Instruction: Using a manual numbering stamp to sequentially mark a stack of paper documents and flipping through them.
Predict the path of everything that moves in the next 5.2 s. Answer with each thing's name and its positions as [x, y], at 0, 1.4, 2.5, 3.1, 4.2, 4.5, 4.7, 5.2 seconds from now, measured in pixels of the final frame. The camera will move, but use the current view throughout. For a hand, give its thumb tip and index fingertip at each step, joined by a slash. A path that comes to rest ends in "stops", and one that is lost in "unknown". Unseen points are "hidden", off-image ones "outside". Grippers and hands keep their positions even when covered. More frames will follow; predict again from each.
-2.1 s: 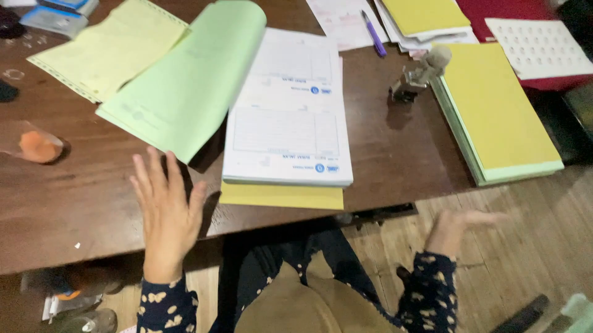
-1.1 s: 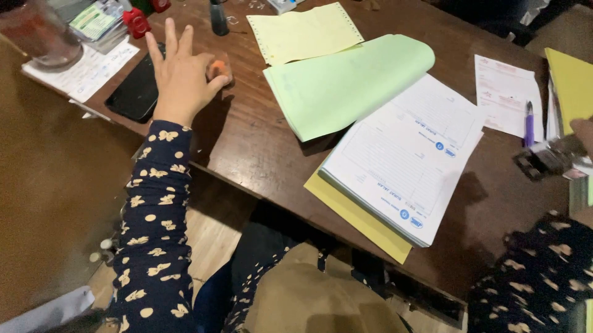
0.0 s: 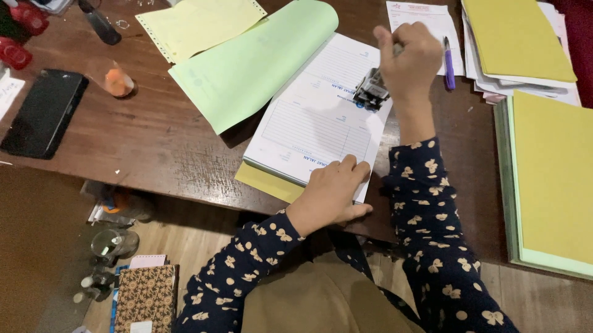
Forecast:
metal numbering stamp: [378, 81] [371, 87] [369, 86] [381, 79] [366, 97] [372, 80] [399, 70] [363, 96]
left hand: [373, 213]/[361, 174] [349, 181]/[347, 168] [348, 179]/[344, 170] [352, 178]/[325, 171] [353, 182]/[349, 141] [351, 183]/[348, 156] [352, 181]/[340, 174] [350, 181]/[347, 172]
right hand: [379, 27]/[393, 52] [381, 37]/[386, 61] [373, 34]/[383, 62] [401, 21]/[404, 51] [373, 40]/[378, 63] [389, 32]/[392, 61] [434, 11]/[435, 48] [369, 44]/[374, 65]

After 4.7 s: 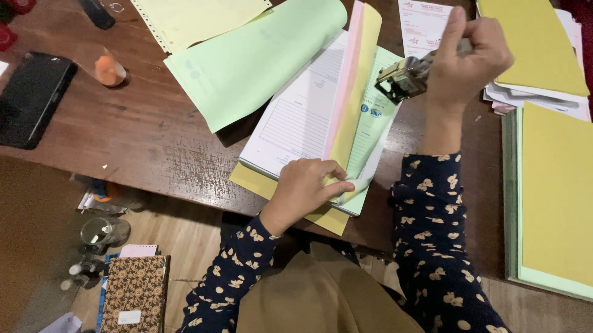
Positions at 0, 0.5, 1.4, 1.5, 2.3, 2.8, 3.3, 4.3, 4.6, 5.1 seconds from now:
metal numbering stamp: [412, 74] [371, 98] [411, 73] [387, 85] [376, 90] [380, 87] [377, 96] [399, 77] [376, 96] [393, 81]
left hand: [354, 188]/[341, 179] [352, 188]/[349, 178] [356, 189]/[326, 187] [357, 190]/[329, 176] [357, 189]/[324, 188] [352, 190]/[352, 168] [356, 192]/[336, 164] [356, 189]/[336, 184] [356, 190]/[336, 158] [354, 189]/[343, 183]
right hand: [456, 10]/[453, 51] [381, 41]/[385, 65] [444, 8]/[440, 45] [413, 21]/[412, 53] [387, 33]/[389, 59] [400, 31]/[403, 63] [392, 30]/[394, 58] [431, 14]/[427, 46] [390, 30]/[393, 56] [426, 16]/[426, 53]

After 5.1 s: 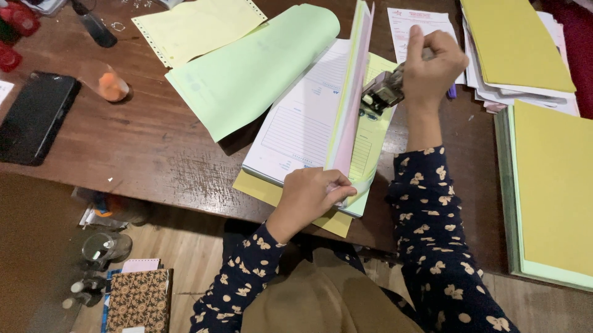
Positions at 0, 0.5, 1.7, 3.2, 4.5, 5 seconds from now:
metal numbering stamp: [388, 88] [371, 96] [427, 85] [454, 128] stops
left hand: [356, 193]/[345, 188] [357, 198]/[326, 196] [356, 204]/[356, 186] unknown
right hand: [417, 27]/[418, 60] [379, 40]/[387, 67] [471, 24]/[466, 64] [401, 128]/[405, 105] [379, 134]/[388, 99] [376, 131]/[387, 101]

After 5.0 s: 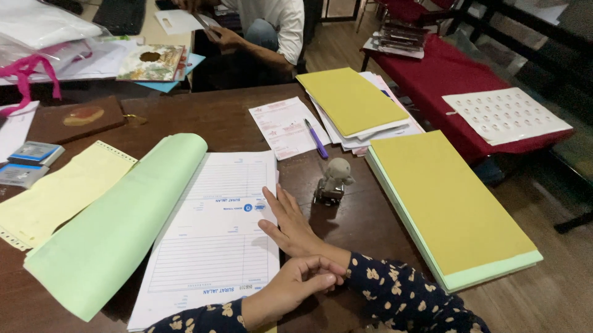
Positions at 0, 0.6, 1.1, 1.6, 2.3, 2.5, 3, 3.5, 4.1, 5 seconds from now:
right hand: [263, 221]/[266, 188] [261, 235]/[257, 199] [260, 236]/[254, 203] [262, 234]/[254, 203] [261, 231]/[262, 195] [266, 218]/[274, 184] [261, 228]/[265, 191] [261, 225]/[264, 193] [262, 226]/[264, 193] [265, 222]/[266, 196]

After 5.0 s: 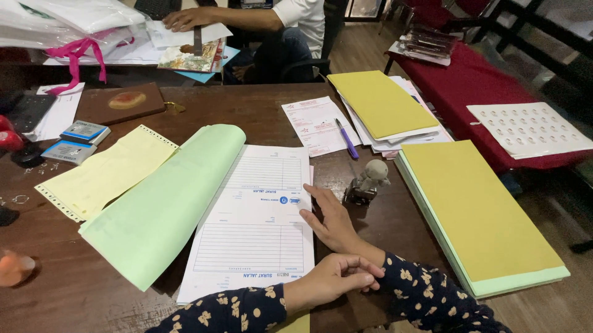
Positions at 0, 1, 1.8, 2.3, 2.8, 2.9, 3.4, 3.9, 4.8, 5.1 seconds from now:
left hand: [373, 278]/[382, 275] [374, 278]/[382, 276] [372, 274]/[381, 273] [372, 274]/[381, 272] [373, 273]/[380, 272] [373, 274]/[380, 272] [376, 280]/[384, 278] [377, 285]/[386, 282] [377, 288]/[386, 283] [380, 294]/[389, 289]
right hand: [303, 213]/[304, 188] [303, 212]/[301, 186] [301, 212]/[300, 185] [300, 213]/[300, 186] [298, 215]/[300, 185] [298, 214]/[299, 185] [301, 229]/[305, 196] [302, 234]/[305, 201] [294, 234]/[294, 202] [302, 240]/[310, 210]

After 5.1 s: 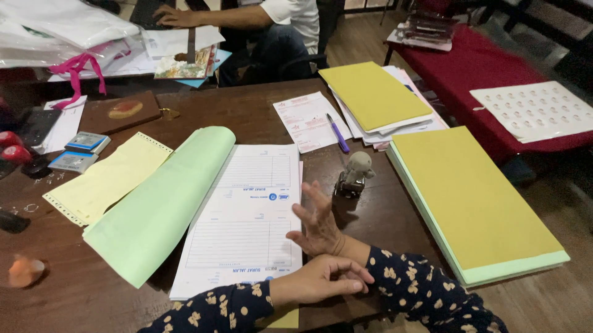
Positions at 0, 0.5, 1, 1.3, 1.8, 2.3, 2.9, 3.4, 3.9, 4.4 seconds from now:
left hand: [362, 284]/[372, 278] [361, 281]/[372, 275] [360, 282]/[371, 277] [360, 282]/[371, 277] [360, 282]/[371, 276] [285, 296]/[299, 274] [35, 250]/[25, 258] [39, 249]/[25, 251] [305, 306]/[282, 262] [282, 293]/[268, 274]
right hand: [285, 234]/[289, 204] [277, 241]/[264, 216] [290, 203]/[296, 176] [285, 211]/[291, 177] [286, 207]/[293, 178] [287, 209]/[291, 179] [286, 207]/[289, 178] [288, 202]/[293, 169] [374, 142]/[373, 114] [387, 123]/[381, 110]

